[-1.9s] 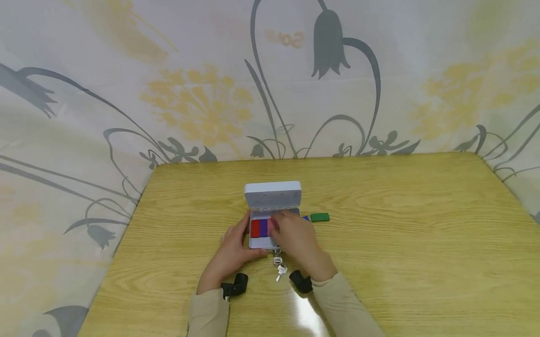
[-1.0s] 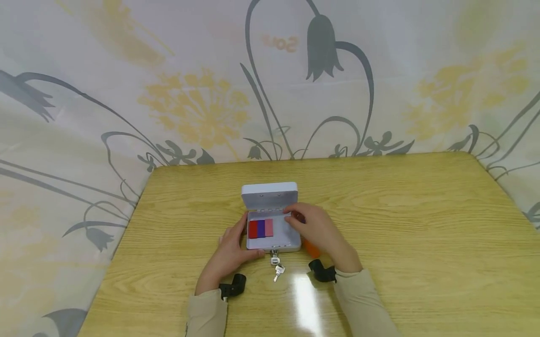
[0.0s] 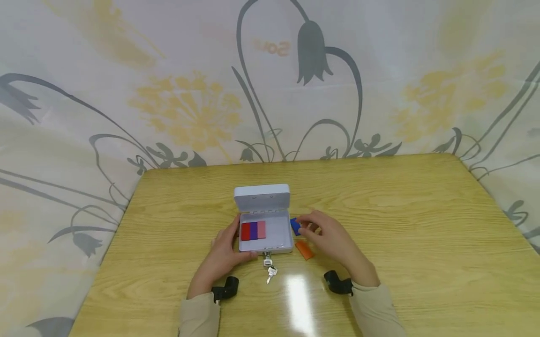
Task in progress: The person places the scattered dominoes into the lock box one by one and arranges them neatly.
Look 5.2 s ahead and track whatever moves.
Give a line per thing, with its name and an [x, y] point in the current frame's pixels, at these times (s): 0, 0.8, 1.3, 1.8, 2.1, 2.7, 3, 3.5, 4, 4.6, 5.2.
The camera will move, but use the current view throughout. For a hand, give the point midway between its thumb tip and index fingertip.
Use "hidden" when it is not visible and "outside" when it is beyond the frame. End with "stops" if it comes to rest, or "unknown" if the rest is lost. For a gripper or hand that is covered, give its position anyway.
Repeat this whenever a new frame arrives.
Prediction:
orange domino: [305, 250] [302, 249] [302, 249] [302, 248] [302, 246] [299, 241] [296, 235] [291, 228] [286, 226] [283, 226] [274, 222]
right hand: [300, 227] [303, 246] [301, 249] [302, 249] [302, 247] [300, 241] [296, 236] [291, 228] [286, 228] [282, 226] [274, 223]

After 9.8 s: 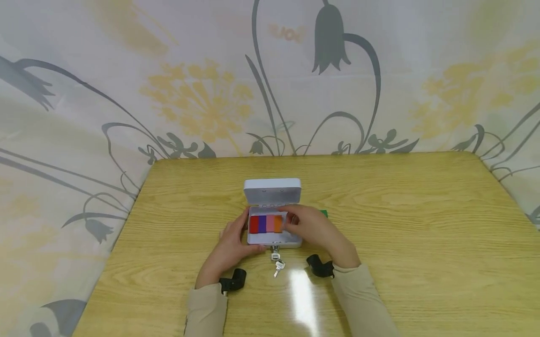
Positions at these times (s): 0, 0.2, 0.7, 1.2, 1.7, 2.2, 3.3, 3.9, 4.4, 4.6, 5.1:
right hand: [282, 218] [283, 216] [286, 213] [293, 208] [306, 203] [316, 201] [321, 207] stops

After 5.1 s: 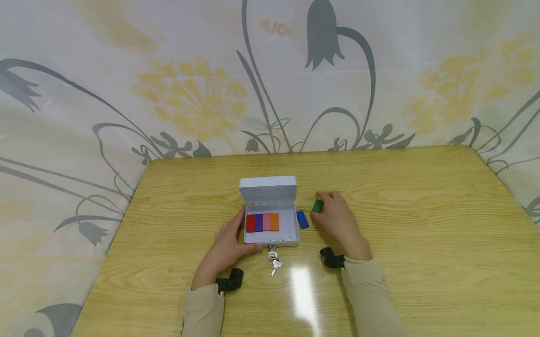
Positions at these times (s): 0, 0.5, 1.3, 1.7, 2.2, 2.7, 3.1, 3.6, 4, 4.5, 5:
green domino: [317, 206] [317, 205] [314, 205] [311, 206] [306, 206] [299, 209] [295, 211] [292, 212] [288, 214] [286, 217] [284, 219]
right hand: [317, 203] [319, 206] [314, 207] [310, 208] [306, 207] [299, 211] [296, 213] [292, 214] [289, 218] [287, 219] [286, 220]

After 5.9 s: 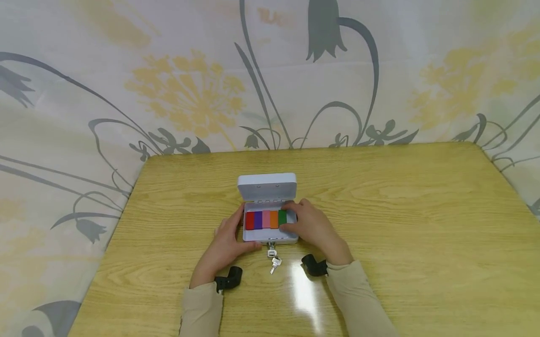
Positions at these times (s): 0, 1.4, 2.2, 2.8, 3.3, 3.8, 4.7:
right hand: [283, 218] [285, 218] [284, 219] [283, 214] [296, 210] [304, 206] [306, 212]

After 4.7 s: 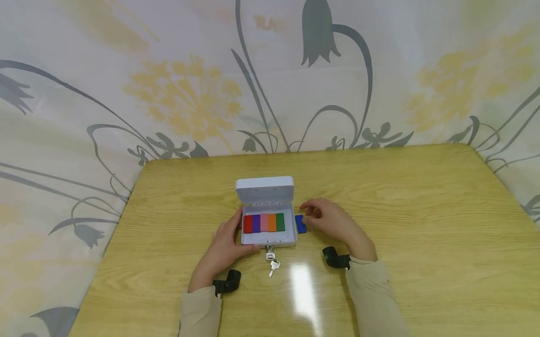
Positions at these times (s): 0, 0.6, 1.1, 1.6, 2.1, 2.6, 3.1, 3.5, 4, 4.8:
blue domino: [300, 224] [300, 223] [300, 222] [301, 216] [302, 213] [301, 207] [294, 208] [288, 213] stops
right hand: [304, 214] [302, 223] [301, 222] [302, 217] [302, 214] [302, 209] [295, 211] [289, 215] stops

